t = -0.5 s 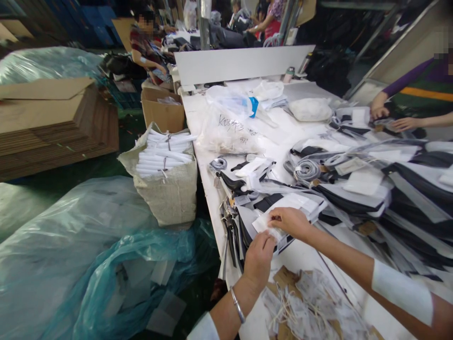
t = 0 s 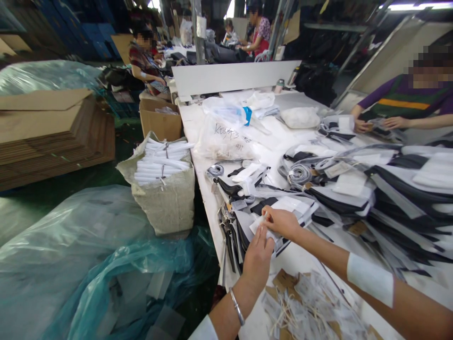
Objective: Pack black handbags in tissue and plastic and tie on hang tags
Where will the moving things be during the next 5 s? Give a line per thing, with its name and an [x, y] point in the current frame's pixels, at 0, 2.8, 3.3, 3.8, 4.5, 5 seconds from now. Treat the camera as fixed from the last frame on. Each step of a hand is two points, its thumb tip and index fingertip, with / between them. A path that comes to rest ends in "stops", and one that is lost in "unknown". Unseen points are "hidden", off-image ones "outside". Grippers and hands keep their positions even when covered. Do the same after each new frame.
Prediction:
small piece of clear tape: hidden hidden hidden hidden [273, 223] [261, 220]

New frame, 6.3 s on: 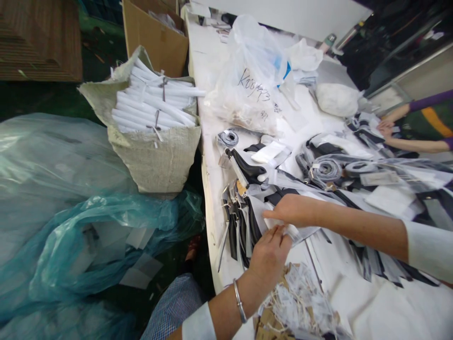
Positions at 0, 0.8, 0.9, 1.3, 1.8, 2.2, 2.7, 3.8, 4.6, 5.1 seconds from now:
left hand: [285, 244]/[288, 236] [287, 246]/[290, 239] [287, 245]/[290, 238] [287, 245]/[290, 237] [288, 245]/[289, 241] [287, 245]/[289, 239] [286, 244]/[287, 239] [281, 244]/[286, 240] [275, 242]/[283, 236] [275, 248]/[288, 233]
right hand: [283, 218]/[270, 220] [275, 214]/[267, 217] [275, 215]/[267, 217] [275, 216]/[266, 213] [270, 214]/[265, 208] [268, 213]/[267, 207] [265, 214]/[264, 204] [276, 223]/[260, 205] [264, 221]/[258, 207] [296, 181]/[285, 181]

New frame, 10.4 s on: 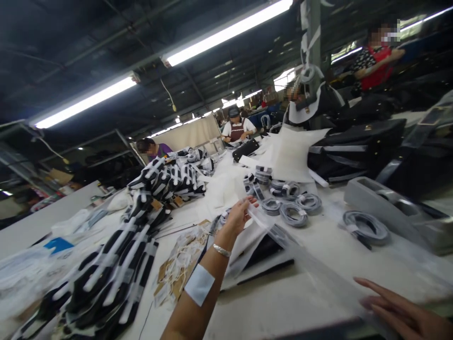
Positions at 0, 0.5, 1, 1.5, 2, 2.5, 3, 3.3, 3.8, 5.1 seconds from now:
black handbag wrapped in white tissue: [255, 251] [255, 251] [245, 254] [245, 256] [249, 253] [248, 254] [244, 255] [245, 255] [244, 255] [234, 252]
long translucent plastic strip: [304, 260] [311, 246] [313, 271] hidden hidden hidden hidden hidden hidden [290, 261]
left hand: [249, 197]/[251, 198] [265, 195]/[262, 197] [263, 255]/[256, 231] [271, 264]/[272, 248] [272, 267]/[270, 249] [270, 266]/[270, 247] [262, 263]/[264, 244] [260, 263]/[266, 246] [265, 264]/[266, 246] [250, 260]/[254, 242]

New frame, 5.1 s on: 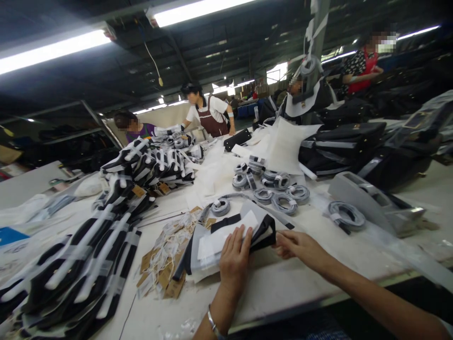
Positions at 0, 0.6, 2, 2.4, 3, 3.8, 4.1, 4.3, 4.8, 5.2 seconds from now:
black handbag wrapped in white tissue: [228, 240] [214, 230] [240, 240] [244, 244] stops
long translucent plastic strip: [285, 247] [282, 248] [269, 221] [261, 217] [259, 212] [278, 238] [279, 250] [282, 253] stops
left hand: [244, 248]/[250, 230] [226, 227]/[218, 207] [260, 247]/[266, 236] [271, 249]/[273, 239] [270, 250]/[273, 240] [267, 252]/[270, 241] [265, 253]/[268, 239] [268, 254]/[271, 239] stops
right hand: [276, 234]/[274, 239] [281, 240]/[276, 240] [269, 222]/[265, 223] [239, 208]/[241, 203] [241, 202]/[242, 200] [291, 245]/[268, 236] [294, 254]/[269, 244] [288, 261]/[274, 249] [253, 225]/[249, 224] [273, 229]/[262, 225]

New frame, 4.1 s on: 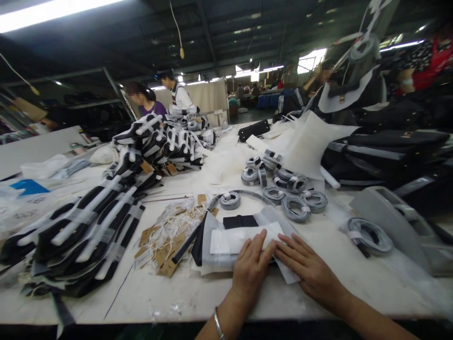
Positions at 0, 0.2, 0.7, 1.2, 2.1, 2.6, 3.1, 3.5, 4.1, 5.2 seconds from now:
long translucent plastic strip: [283, 257] [286, 262] [286, 259] [286, 261] [286, 266] [286, 260] [294, 292] [296, 305] [296, 280] [302, 314]
left hand: [267, 256]/[272, 242] [270, 259]/[276, 244] [271, 255]/[277, 245] [272, 258]/[279, 247] [270, 260]/[278, 246] [275, 260]/[281, 246] [272, 258]/[280, 247] stops
right hand: [299, 265]/[274, 249] [292, 271]/[278, 256] [258, 223]/[253, 221] [280, 233]/[268, 226] [297, 263]/[286, 253] [289, 255]/[283, 251] [328, 307]/[298, 286] [307, 321]/[288, 297] [302, 278]/[292, 271] [328, 339]/[304, 328]

